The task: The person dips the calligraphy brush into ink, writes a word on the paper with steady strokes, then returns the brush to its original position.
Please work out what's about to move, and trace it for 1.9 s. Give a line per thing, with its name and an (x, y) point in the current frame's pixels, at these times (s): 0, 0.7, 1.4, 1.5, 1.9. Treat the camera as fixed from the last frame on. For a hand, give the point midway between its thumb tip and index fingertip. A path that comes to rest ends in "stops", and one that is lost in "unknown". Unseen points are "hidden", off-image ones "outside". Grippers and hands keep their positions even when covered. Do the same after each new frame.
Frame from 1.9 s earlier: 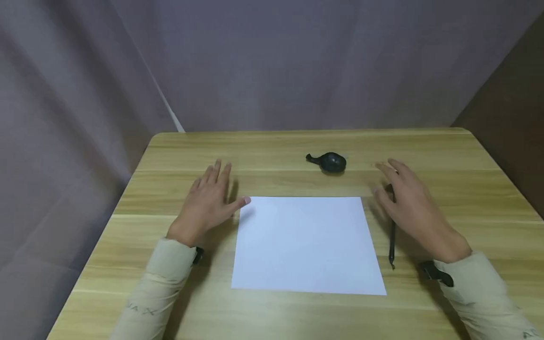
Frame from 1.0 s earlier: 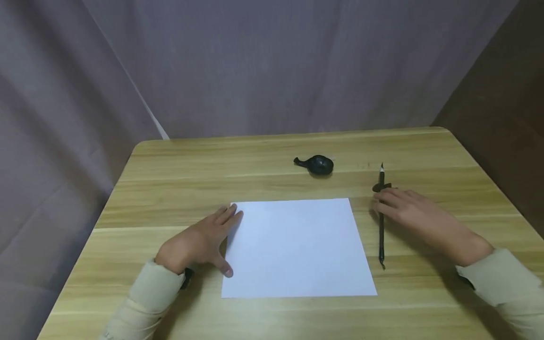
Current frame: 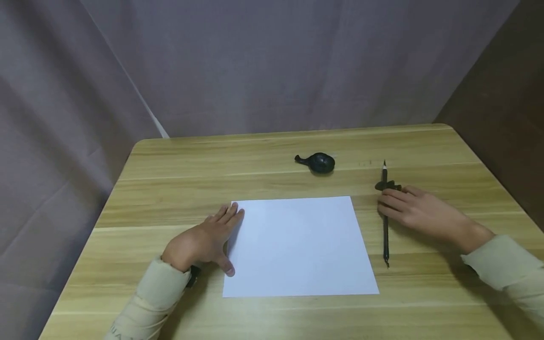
dark calligraphy brush: (385, 213) (374, 205) (366, 188) (366, 184) (362, 161)
right hand: (397, 206) (385, 195) (367, 180) (363, 177) (355, 160)

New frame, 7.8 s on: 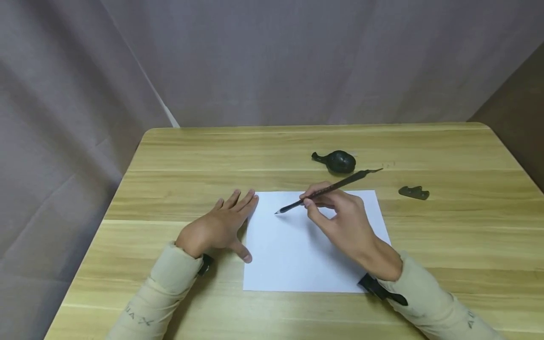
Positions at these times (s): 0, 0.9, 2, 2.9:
dark calligraphy brush: (324, 191) (324, 210) (326, 204) (332, 214)
right hand: (313, 200) (312, 219) (315, 210) (321, 224)

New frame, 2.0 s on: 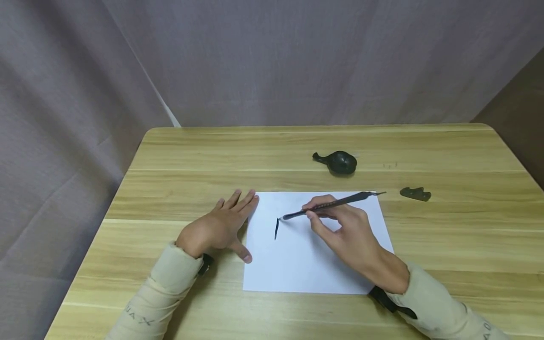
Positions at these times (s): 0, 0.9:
dark calligraphy brush: (326, 205) (332, 215)
right hand: (315, 211) (321, 225)

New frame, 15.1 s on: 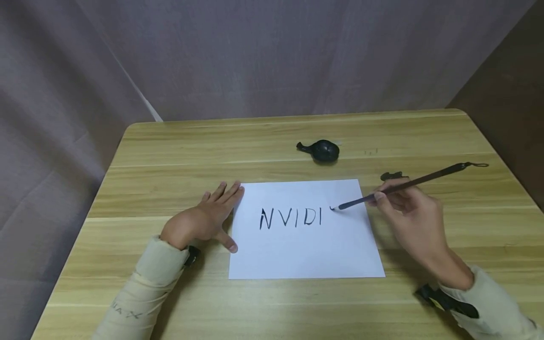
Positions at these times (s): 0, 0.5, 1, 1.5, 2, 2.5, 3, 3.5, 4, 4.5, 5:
dark calligraphy brush: (401, 186) (403, 197) (400, 186) (412, 199) (402, 194) (409, 193) (429, 189) (432, 189) (438, 205) (407, 203) (396, 208)
right hand: (386, 193) (384, 204) (385, 192) (393, 205) (384, 201) (391, 200) (405, 192) (407, 190) (419, 194) (415, 194) (410, 203)

